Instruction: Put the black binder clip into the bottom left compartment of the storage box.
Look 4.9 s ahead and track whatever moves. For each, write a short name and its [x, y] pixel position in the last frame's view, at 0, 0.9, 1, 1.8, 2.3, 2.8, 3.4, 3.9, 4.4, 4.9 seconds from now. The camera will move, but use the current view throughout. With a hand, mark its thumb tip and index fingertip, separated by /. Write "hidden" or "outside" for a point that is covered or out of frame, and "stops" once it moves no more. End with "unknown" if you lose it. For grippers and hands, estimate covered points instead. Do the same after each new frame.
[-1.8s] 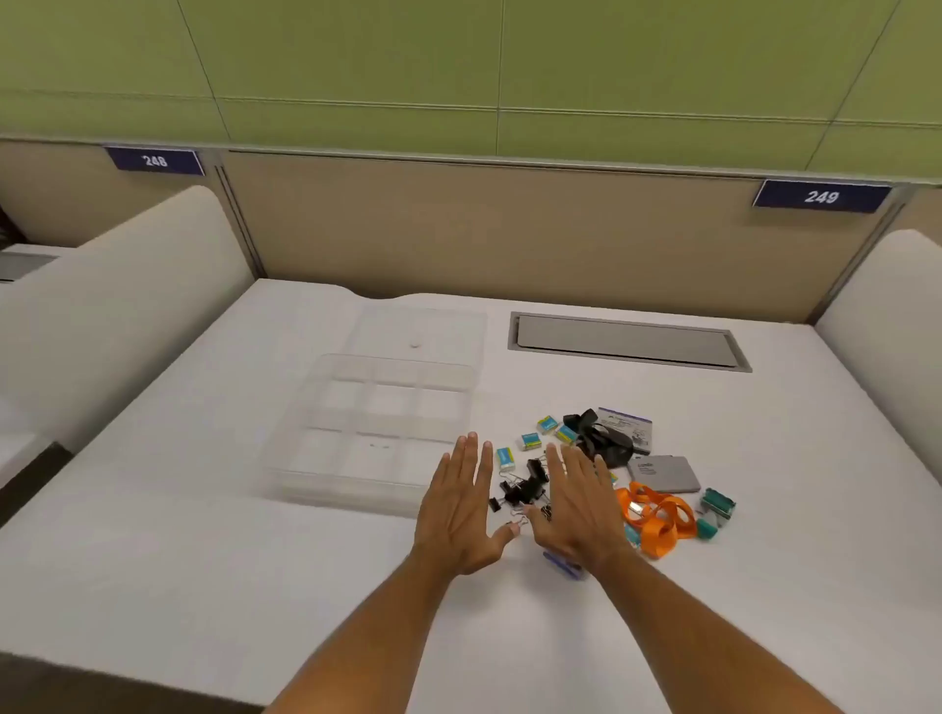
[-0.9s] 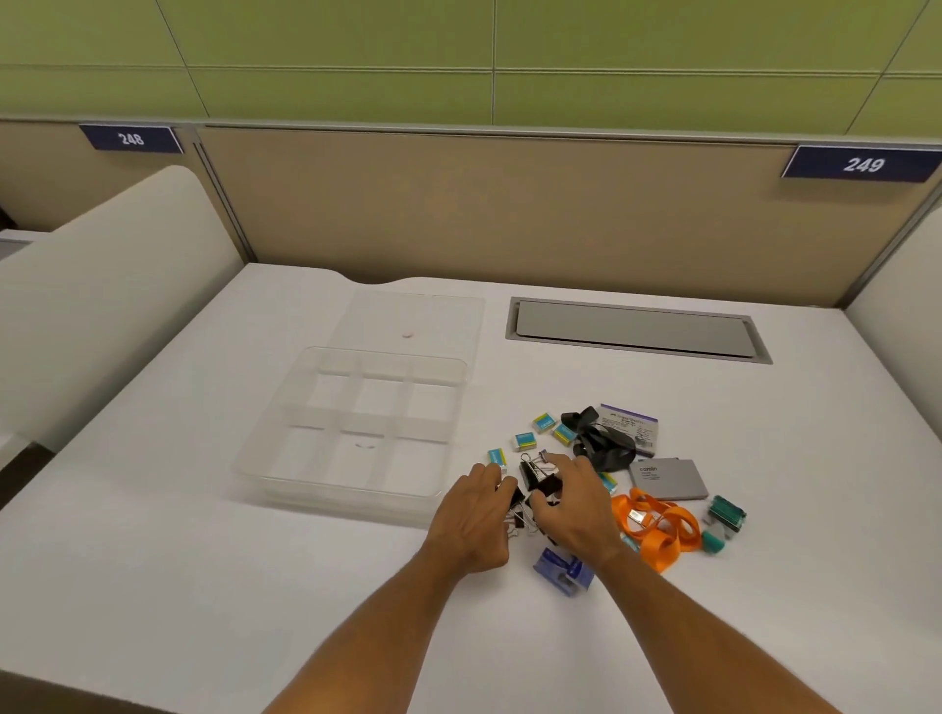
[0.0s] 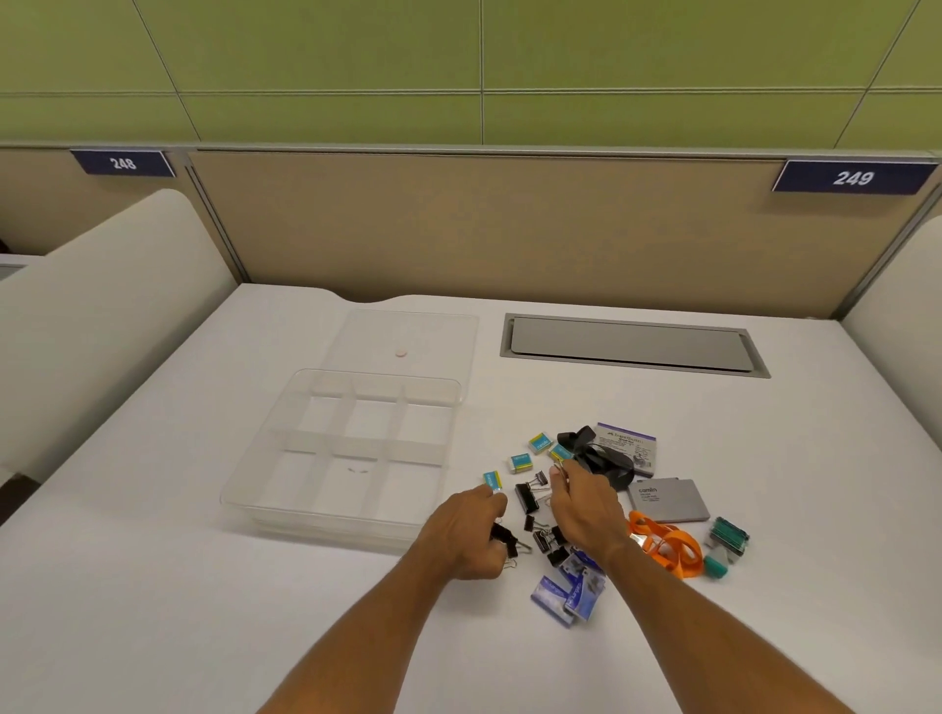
bunch of black binder clips: [505, 540] [502, 543] [497, 537] [520, 507] [571, 533] [569, 528] [513, 474] [478, 496] [480, 548] [502, 575]
bunch of black binder clips: [558, 474] [546, 475] [538, 472] [560, 449] [600, 467] [604, 475] [585, 484] [519, 533] [514, 533] [542, 523]
left hand: [492, 543]/[493, 519] [509, 551]/[494, 528] [507, 544]/[490, 523] [505, 504]/[505, 513] [566, 542]/[575, 516] [567, 540]/[570, 511] [531, 472]/[522, 482] [492, 495]/[470, 511] [485, 544]/[478, 544] [492, 566]/[494, 551]
right hand: [552, 466]/[553, 480] [541, 474]/[544, 485] [544, 483]/[536, 469] [549, 444]/[551, 461] [591, 455]/[598, 481] [592, 461]/[604, 486] [563, 484]/[584, 503] [508, 548]/[500, 530] [510, 546]/[508, 537] [542, 532]/[542, 543]

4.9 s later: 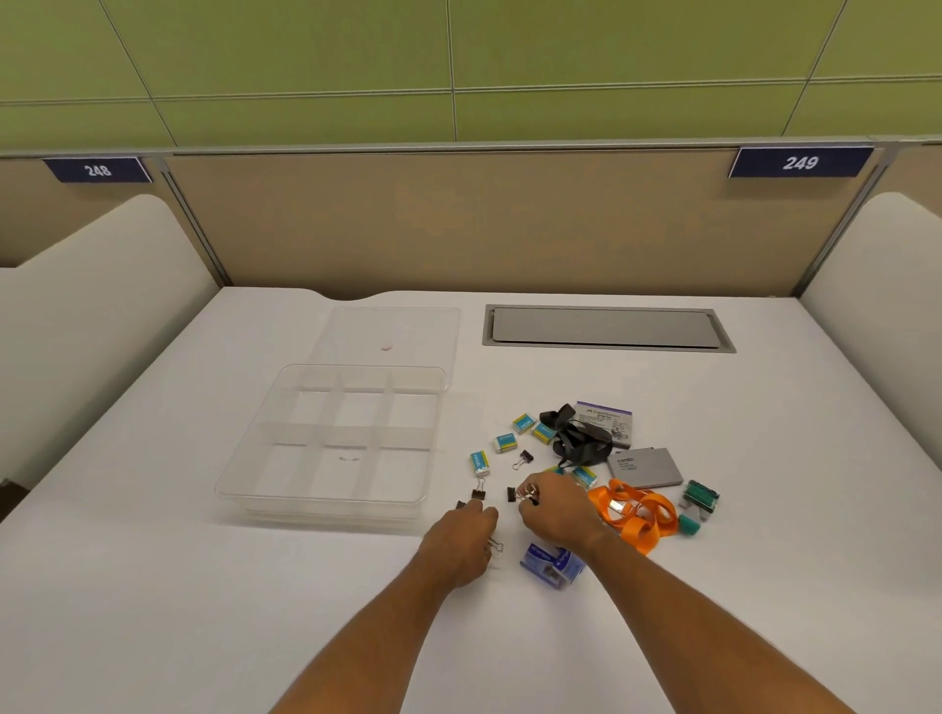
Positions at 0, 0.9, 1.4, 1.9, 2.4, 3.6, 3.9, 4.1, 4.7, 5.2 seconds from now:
bunch of black binder clips: [492, 545] [428, 478] [293, 447] [288, 470] [288, 473] [261, 483] stops
bunch of black binder clips: [527, 493] [468, 441] [349, 440] [332, 448] [331, 445] [287, 471] [279, 466] [269, 466] [279, 465] [287, 464]
left hand: [482, 538]/[483, 524] [421, 474]/[416, 474] [279, 445]/[275, 447] [271, 464]/[275, 464] [289, 489]/[268, 473] [233, 452]/[222, 402] [221, 445]/[213, 404] [217, 445]/[210, 407] [216, 447]/[211, 410] [255, 460]/[246, 404]
right hand: [526, 502]/[527, 512] [463, 445]/[458, 455] [334, 442]/[330, 439] [313, 449]/[311, 445] [311, 444]/[311, 439] [260, 469]/[264, 455] [233, 480]/[261, 456] [220, 485]/[255, 452] [236, 478]/[261, 442] [263, 470]/[298, 414]

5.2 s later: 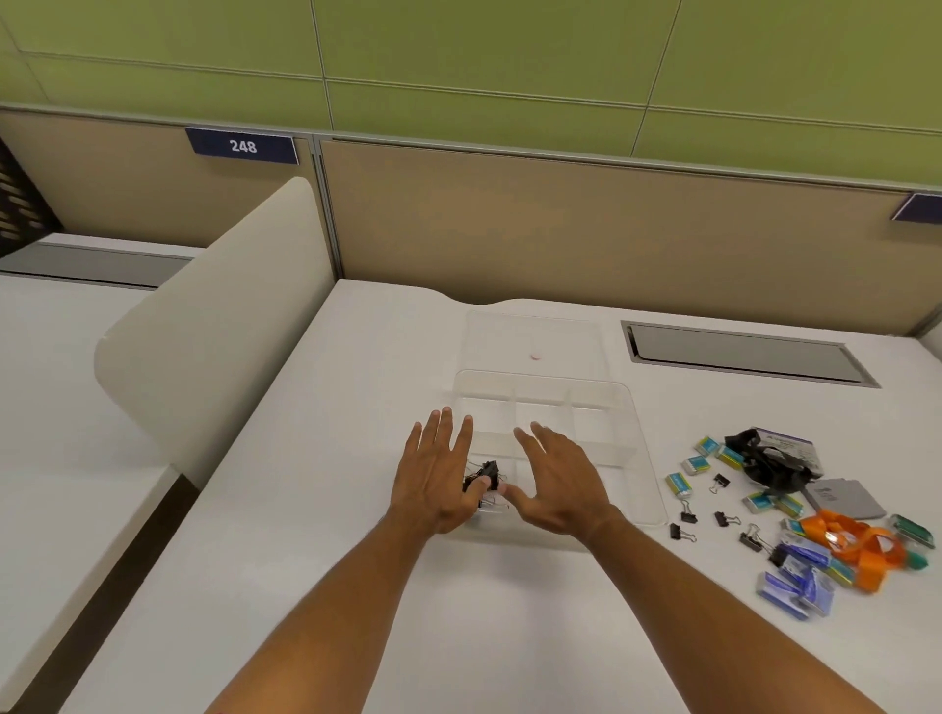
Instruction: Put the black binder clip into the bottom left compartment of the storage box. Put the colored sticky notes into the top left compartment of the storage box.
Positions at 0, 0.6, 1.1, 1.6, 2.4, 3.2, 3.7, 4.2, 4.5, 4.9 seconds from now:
left hand: [488, 471]/[468, 411] [600, 505]/[579, 433] [693, 545]/[667, 469] [695, 558]/[685, 525] [677, 548]/[678, 537] [707, 515]/[691, 504] [697, 504]/[684, 482] [702, 515]/[668, 489] [693, 510]/[664, 496] [699, 498]/[671, 496]
right hand: [503, 483]/[522, 424] [621, 512]/[650, 444] [719, 539]/[734, 471] [754, 552]/[754, 482] [754, 558]/[731, 515] [748, 535]/[738, 530] [771, 504]/[764, 502] [776, 509]/[751, 499] [738, 514]/[726, 497] [719, 522]/[714, 512]

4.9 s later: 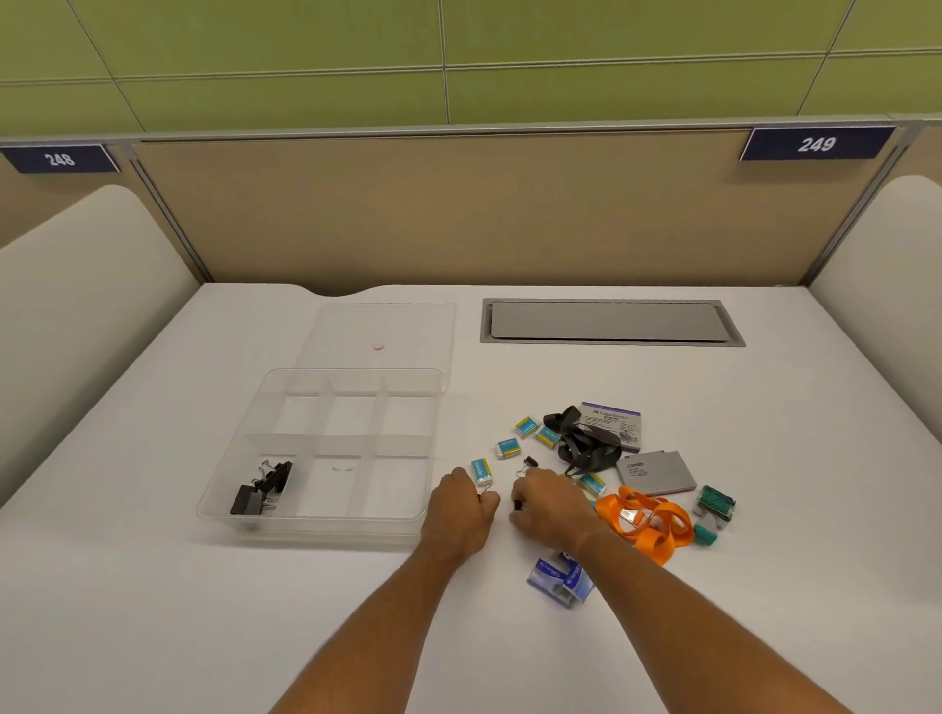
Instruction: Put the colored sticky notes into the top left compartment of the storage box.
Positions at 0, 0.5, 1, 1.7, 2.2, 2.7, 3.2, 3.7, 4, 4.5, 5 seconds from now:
small bunch of black binder clips: hidden hidden hidden hidden [542, 521] [506, 523] [472, 492] [353, 466] [292, 468] [276, 474] [262, 487]
black binder clip: [530, 462] [530, 462] [530, 462] [530, 462] [530, 462] [527, 465] [515, 440] [401, 433] [329, 447] [317, 459] [271, 451]
left hand: [487, 487]/[468, 485] [497, 481]/[502, 504] [524, 492]/[526, 505] [569, 522]/[535, 500] [551, 517]/[533, 509] [515, 519]/[495, 506] [478, 495]/[462, 488] [343, 477]/[328, 473] [281, 477]/[266, 473] [252, 475]/[249, 468] [236, 494]/[250, 447]
right hand: [508, 509]/[514, 498] [564, 460]/[554, 474] [588, 464]/[568, 468] [579, 452]/[566, 472] [543, 462]/[543, 452] [520, 463]/[535, 460] [509, 435]/[513, 442] [390, 433]/[398, 442] [326, 446]/[334, 452] [315, 458]/[320, 467] [263, 449]/[270, 455]

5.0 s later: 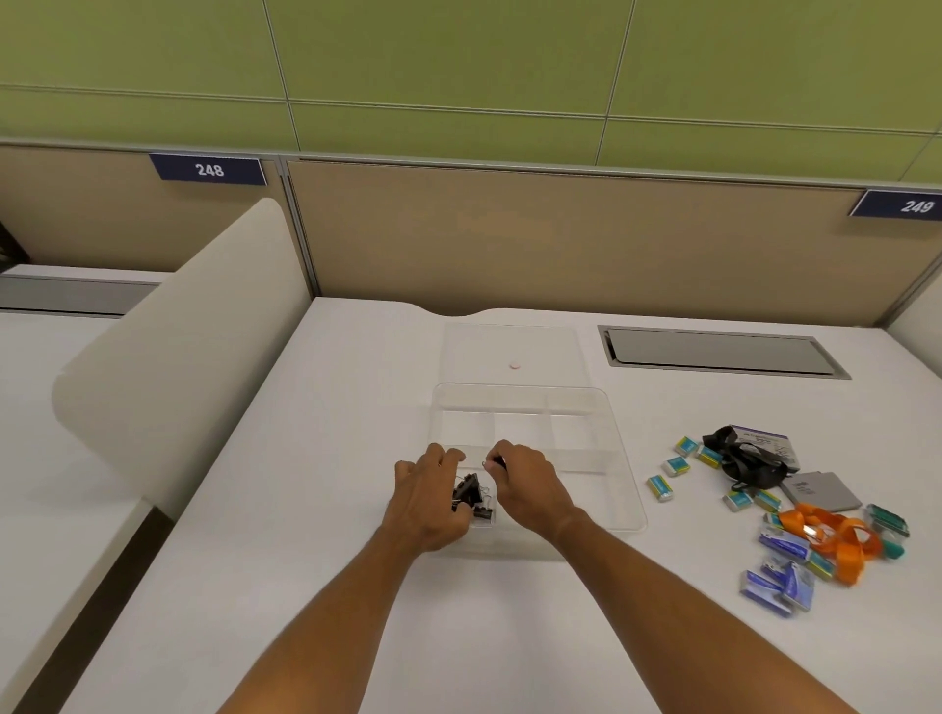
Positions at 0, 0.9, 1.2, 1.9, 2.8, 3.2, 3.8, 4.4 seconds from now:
black binder clip: [496, 461] [455, 478] [463, 489] hidden hidden hidden hidden hidden
left hand: [462, 502]/[461, 457] [435, 502]/[433, 461] [439, 501]/[434, 454] [552, 506]/[536, 435] [709, 542]/[682, 468] [705, 533]/[680, 468] [670, 497]/[669, 472] [687, 483]/[678, 472]
right hand: [491, 458]/[489, 465] [467, 489]/[446, 466] [475, 491]/[453, 451] [572, 502]/[598, 447] [727, 536]/[749, 482] [744, 532]/[761, 481] [739, 507]/[748, 478] [724, 498]/[728, 483]

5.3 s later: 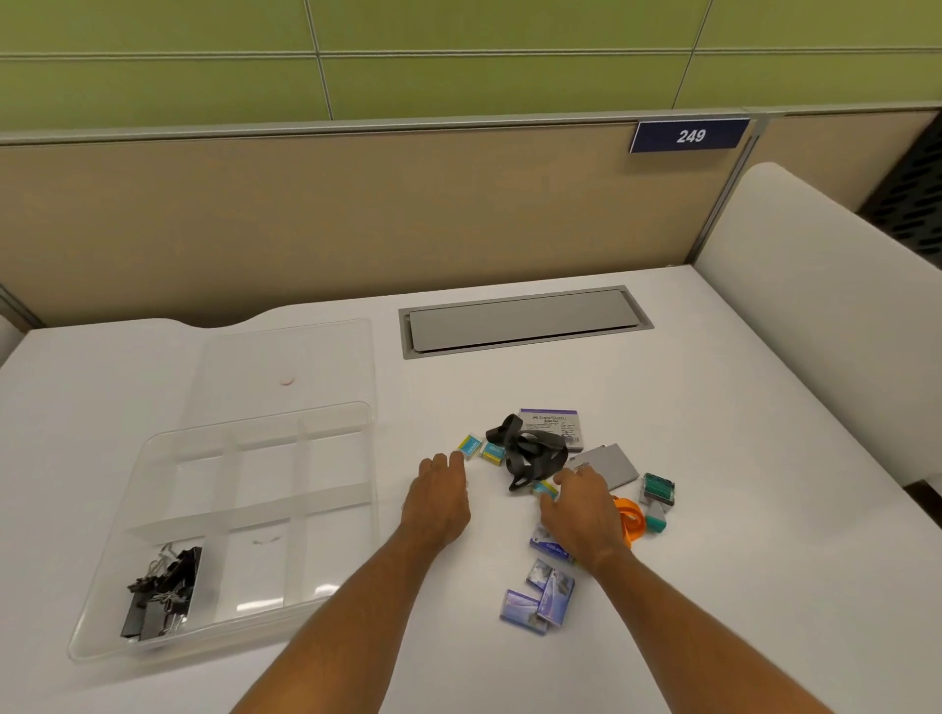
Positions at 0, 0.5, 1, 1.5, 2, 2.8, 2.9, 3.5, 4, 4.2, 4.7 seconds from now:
bunch of colored sticky notes: [459, 464] [458, 462] [470, 447] [470, 449] [445, 449] [432, 466] [424, 475] [300, 497] [164, 499] [167, 482] hidden
bunch of colored sticky notes: [546, 489] [552, 487] [575, 471] [504, 455] [486, 460] [498, 470] [492, 479] [383, 501] [261, 485] [251, 476] [264, 460]
left hand: [459, 481]/[456, 460] [456, 463]/[446, 468] [461, 453]/[455, 451] [466, 453]/[463, 438] [453, 451]/[434, 442] [439, 474]/[424, 452] [433, 482]/[418, 459] [295, 509]/[297, 471] [145, 511]/[149, 483] [146, 494]/[149, 471] [189, 476]/[193, 466]
right hand: [544, 483]/[557, 474] [534, 483]/[556, 478] [561, 456]/[567, 465] [510, 441]/[507, 440] [480, 460]/[496, 448] [497, 450]/[487, 473] [494, 456]/[475, 477] [360, 470]/[355, 480] [227, 491]/[240, 491] [218, 481]/[233, 481] [237, 460]/[248, 462]

